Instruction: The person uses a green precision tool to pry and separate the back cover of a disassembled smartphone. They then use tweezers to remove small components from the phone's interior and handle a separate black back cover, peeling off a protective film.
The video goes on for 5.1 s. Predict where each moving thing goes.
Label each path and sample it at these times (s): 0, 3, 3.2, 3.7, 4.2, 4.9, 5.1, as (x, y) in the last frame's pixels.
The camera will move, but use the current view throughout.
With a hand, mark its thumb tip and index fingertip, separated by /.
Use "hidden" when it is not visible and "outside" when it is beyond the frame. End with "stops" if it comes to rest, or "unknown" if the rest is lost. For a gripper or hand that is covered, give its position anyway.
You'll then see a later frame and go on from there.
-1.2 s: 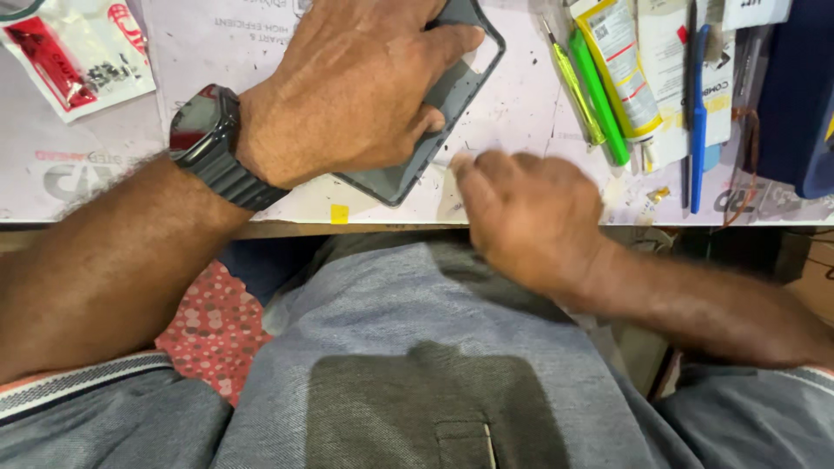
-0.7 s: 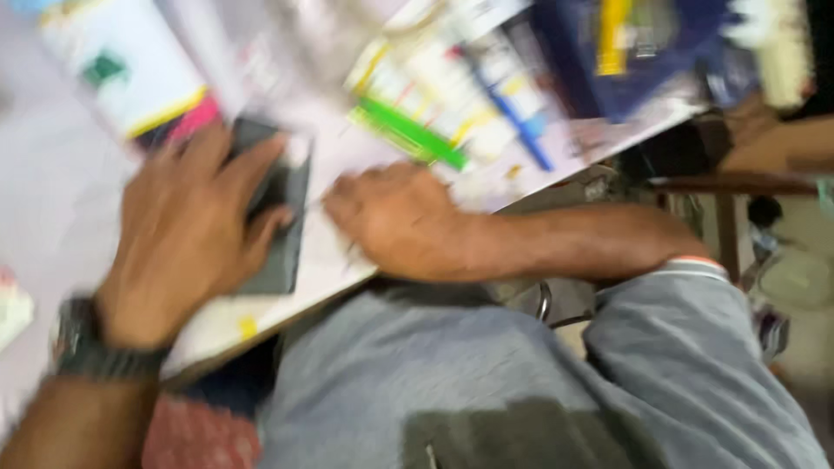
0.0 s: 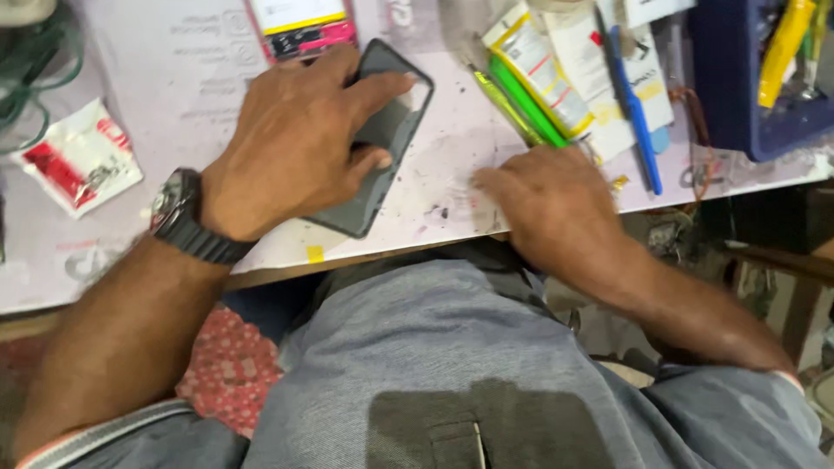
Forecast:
black phone back cover: (369, 138) (359, 97) (391, 59) (385, 65) (426, 57) (351, 190) (354, 186)
metal tweezers: hidden (578, 216) (578, 216) (578, 216) (578, 216) (578, 216) (510, 184)
left hand: (381, 162)/(404, 80) (339, 53)/(336, 43) (384, 27)/(354, 33) outside/(346, 19) (348, 70)/outside (307, 127)/(324, 118) (348, 115)/(366, 107)
right hand: (506, 188)/(482, 174) (427, 156)/(422, 117) (418, 133)/(418, 112) (437, 140)/(430, 106) (439, 145)/(447, 134) (511, 134)/(514, 119) (518, 141)/(523, 134)

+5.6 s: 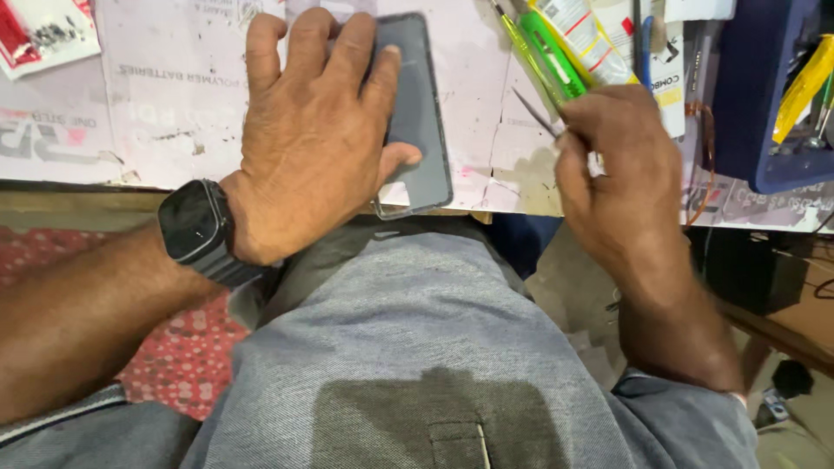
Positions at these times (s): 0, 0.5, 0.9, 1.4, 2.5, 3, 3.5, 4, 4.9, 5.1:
black phone back cover: (401, 115) (385, 118) (387, 120) (387, 80) (389, 97) (387, 71) (366, 86) (376, 108) stops
metal tweezers: (567, 141) (499, 140) (477, 120) (534, 136) (575, 162) (627, 164) (554, 145) (488, 139) (469, 144) (475, 159)
left hand: (414, 151)/(388, 53) (404, 148)/(397, 59) (410, 155)/(366, 14) (401, 110)/(413, 41) (415, 100)/(430, 65) (427, 61)/(421, 58) (400, 108)/(405, 65) (404, 110)/(402, 85) (405, 114)/(401, 95) (406, 117)/(401, 95)
right hand: (561, 132)/(561, 111) (502, 144)/(503, 98) (486, 125)/(486, 92) (477, 147)/(485, 126) (506, 156)/(507, 126) (492, 157)/(506, 137) (476, 154)/(481, 131) (462, 159)/(475, 150) (471, 157)/(479, 140) (467, 161)/(471, 149)

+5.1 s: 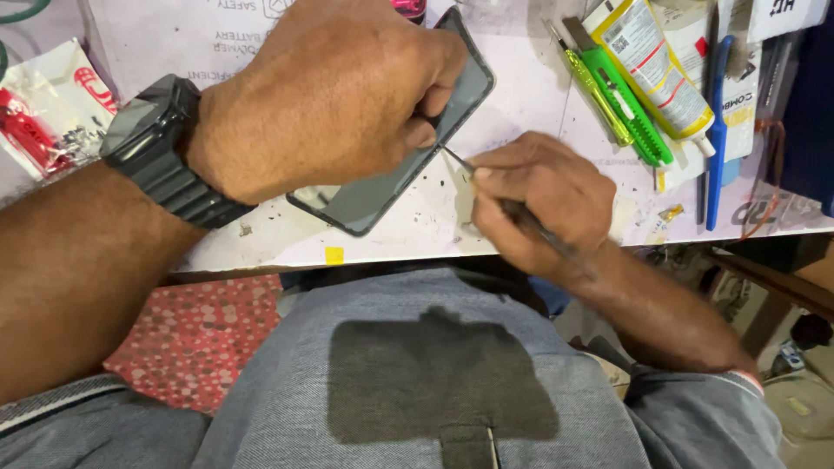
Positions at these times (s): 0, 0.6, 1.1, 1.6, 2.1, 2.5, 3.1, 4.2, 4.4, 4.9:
metal tweezers: (517, 211) (518, 218) (501, 215) (510, 207) (491, 231) (491, 235) (470, 268) (482, 235) (487, 231) (507, 217)
left hand: (426, 126)/(421, 103) (424, 123)/(421, 100) (431, 115)/(427, 81) (423, 113)/(424, 78) (418, 122)/(415, 97) (420, 121)/(416, 91) (438, 103)/(425, 74) (419, 114)/(415, 86) (420, 116)/(420, 86) (418, 105)/(417, 81)
right hand: (492, 173)/(498, 161) (479, 175)/(485, 171) (470, 183)/(484, 178) (462, 187)/(474, 182) (462, 184)/(474, 179) (457, 193)/(466, 196) (438, 218)/(444, 225) (470, 192)/(478, 189) (463, 189)/(477, 188) (465, 185)/(474, 185)

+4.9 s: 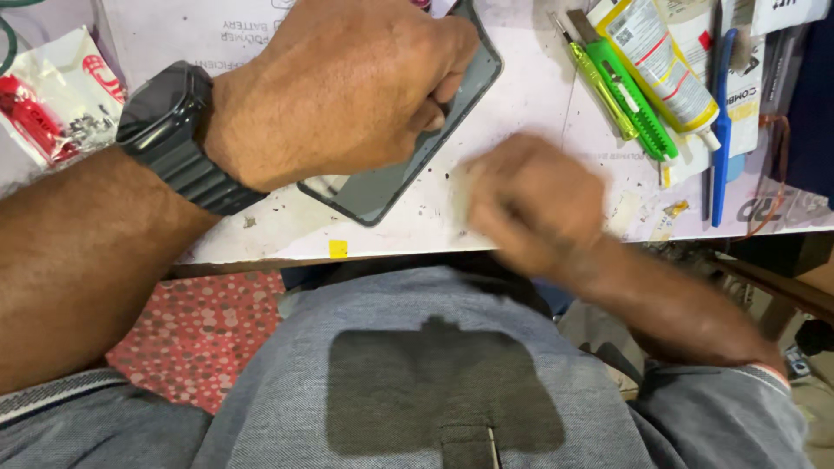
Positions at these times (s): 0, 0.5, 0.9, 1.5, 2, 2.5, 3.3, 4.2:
black phone back cover: (401, 115) (403, 115) (404, 110) (400, 113) (399, 115) (397, 109) (396, 108) (395, 94)
metal tweezers: (517, 215) (565, 161) (565, 158) (567, 159) (556, 169) (563, 155) (544, 143) (587, 143)
left hand: (433, 105)/(432, 81) (432, 108)/(433, 93) (434, 107)/(434, 84) (428, 108)/(427, 88) (428, 107)/(429, 87) (429, 111)/(424, 87) (429, 98)/(431, 72) (427, 92)/(429, 63)
right hand: (476, 183)/(485, 183) (500, 155)/(516, 144) (505, 147)/(525, 137) (510, 141)/(529, 132) (519, 130)/(536, 119) (496, 156)/(505, 144) (528, 151)/(529, 118) (586, 140)/(595, 112)

